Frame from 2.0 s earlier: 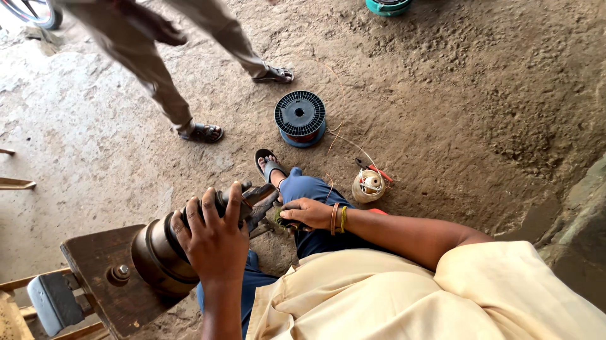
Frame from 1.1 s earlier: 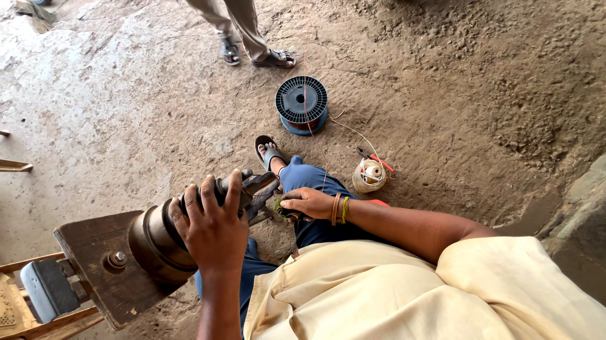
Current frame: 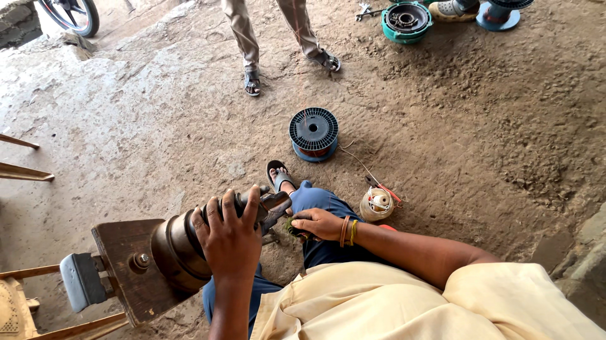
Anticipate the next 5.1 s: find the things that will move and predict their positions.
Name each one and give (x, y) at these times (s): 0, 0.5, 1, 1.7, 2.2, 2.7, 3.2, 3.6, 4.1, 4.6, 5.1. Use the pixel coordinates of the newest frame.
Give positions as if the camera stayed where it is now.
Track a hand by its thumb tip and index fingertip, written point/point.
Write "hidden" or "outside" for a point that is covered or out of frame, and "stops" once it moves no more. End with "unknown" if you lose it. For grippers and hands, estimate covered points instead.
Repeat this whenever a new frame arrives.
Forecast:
green cloth pad: (294, 227) (291, 226) (295, 225) (285, 247) (291, 223) (295, 208) (259, 203) (274, 228) (291, 256) (293, 269) (294, 283)
copper wire strand: (304, 94) hidden hidden (307, 156) (275, 188) (272, 184) (274, 189) (276, 193) (258, 208) (272, 196) (259, 209)
left hand: (252, 217)/(253, 187) (250, 215)/(253, 187) (253, 218)/(253, 186) (235, 208)/(241, 180) (239, 215)/(236, 187) (240, 220)/(236, 192) (240, 217)/(235, 192) (248, 224)/(239, 194) (243, 228)/(231, 199) stops
right hand: (294, 223)/(292, 231) (294, 223)/(292, 230) (295, 222)/(291, 225) (295, 251)/(289, 249) (276, 180)/(266, 178) (299, 212)/(297, 210) (270, 206)/(273, 198) (288, 189)/(282, 187) (294, 261)/(300, 255) (277, 183)/(274, 180) (296, 271)/(299, 263)

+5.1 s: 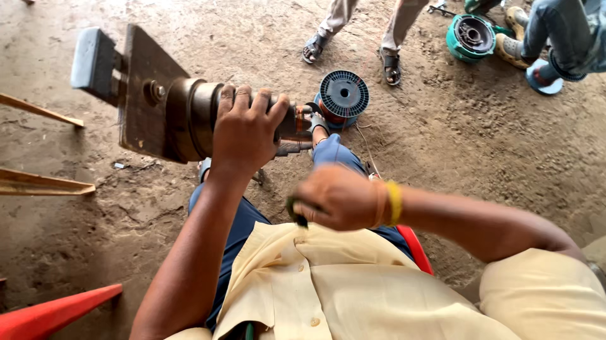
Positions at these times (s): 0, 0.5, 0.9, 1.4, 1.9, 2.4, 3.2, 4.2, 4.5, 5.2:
green cloth pad: (296, 210) (298, 199) (299, 192) (299, 188) (299, 184) (307, 155) (305, 163) (299, 158) (302, 133) (309, 74)
right hand: (305, 199)/(309, 195) (313, 131)/(308, 123) (300, 195)/(303, 197) (318, 114)/(317, 116) (311, 184)/(318, 184) (314, 157)/(316, 155) (316, 168)/(318, 170) (311, 162)/(316, 159) (309, 120)/(306, 113) (317, 79)/(313, 81)

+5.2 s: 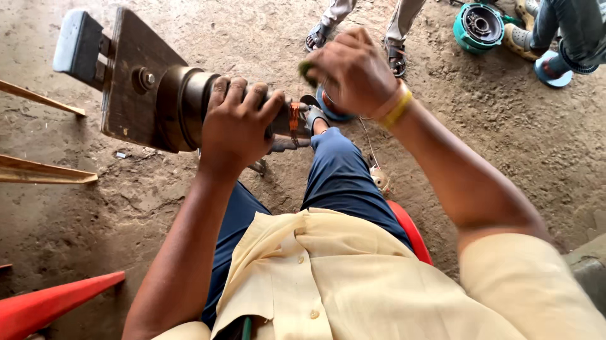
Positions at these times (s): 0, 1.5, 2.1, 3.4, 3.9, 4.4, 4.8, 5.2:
green cloth pad: (308, 71) (299, 193) (310, 153) (312, 74) (296, 180) (309, 106) (294, 182) (310, 72)
right hand: (317, 76)/(312, 78) (308, 196)/(320, 192) (319, 154)/(317, 156) (313, 76)/(311, 80) (302, 184)/(309, 182) (313, 119)/(313, 117) (298, 186)/(301, 185) (311, 71)/(305, 70)

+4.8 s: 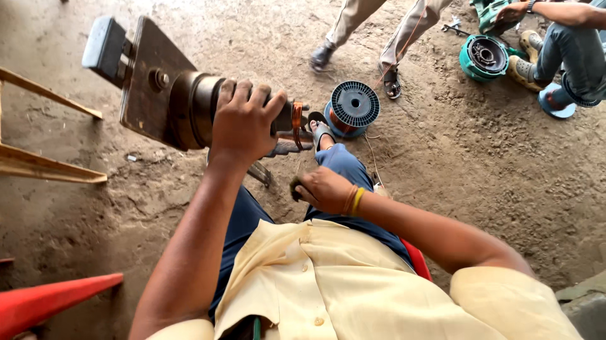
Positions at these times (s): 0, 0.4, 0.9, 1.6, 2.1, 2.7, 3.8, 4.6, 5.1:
green cloth pad: (296, 189) (315, 85) (310, 159) (319, 87) (325, 140) (303, 79) (297, 94) (301, 162) (303, 48)
copper wire strand: (297, 119) (299, 126) (303, 116) (306, 114) (320, 101) (299, 105) (304, 124) (296, 105) (300, 110)
left hand: (272, 130)/(282, 96) (273, 135)/(285, 98) (275, 125)/(285, 92) (274, 128)/(288, 93) (283, 113)/(296, 79) (276, 118)/(285, 82) (275, 118)/(286, 81) (272, 116)/(279, 79) (274, 123)/(283, 86)
right hand: (300, 193)/(302, 191) (316, 84)/(310, 83) (314, 157)/(323, 147) (319, 87)/(315, 83) (322, 142)/(326, 141) (309, 84)/(311, 78) (308, 97)/(309, 98) (304, 166)/(307, 165) (307, 49)/(309, 48)

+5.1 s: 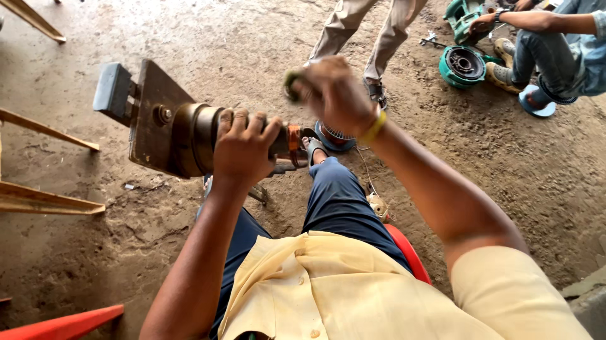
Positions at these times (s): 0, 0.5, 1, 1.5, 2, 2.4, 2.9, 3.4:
green cloth pad: (293, 86) (303, 184) (303, 116) (309, 182) (301, 109) (298, 153) (295, 199) (297, 97)
copper wire strand: (294, 141) (292, 139) (293, 138) (295, 145) (298, 143) (298, 142) (302, 136) (308, 151)
left hand: (270, 153)/(277, 120) (267, 148)/(273, 115) (266, 148)/(277, 114) (267, 153)/(275, 119) (271, 151)/(281, 122) (269, 146)/(277, 118) (270, 137)/(274, 107) (278, 148)/(288, 125)
right hand: (296, 87)/(298, 86) (312, 186)/(314, 184) (306, 118)/(307, 112) (312, 181)/(315, 180) (306, 114)/(306, 106) (309, 157)/(310, 153) (295, 206)/(302, 209) (296, 100)/(290, 96)

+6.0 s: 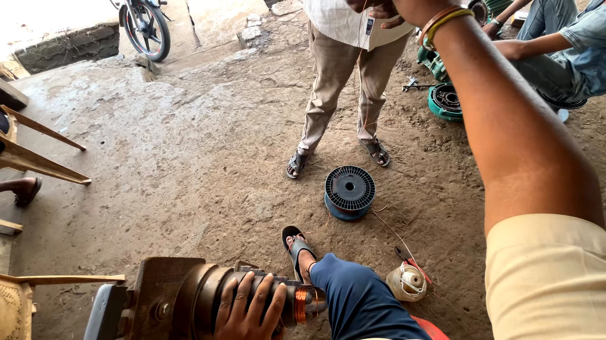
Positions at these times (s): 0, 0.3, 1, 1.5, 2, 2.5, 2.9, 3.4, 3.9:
green cloth pad: hidden hidden (394, 31) (407, 147) (400, 146) (379, 146) (356, 159) (361, 165) (371, 175)
copper wire strand: hidden (302, 304) (302, 307) (294, 315) (291, 323) (295, 331) (299, 331) (303, 321) (310, 312)
small white packet: (369, 26) (369, 26) (387, 103) (397, 142) (392, 142) (372, 144) (350, 144) (355, 161) (366, 156)

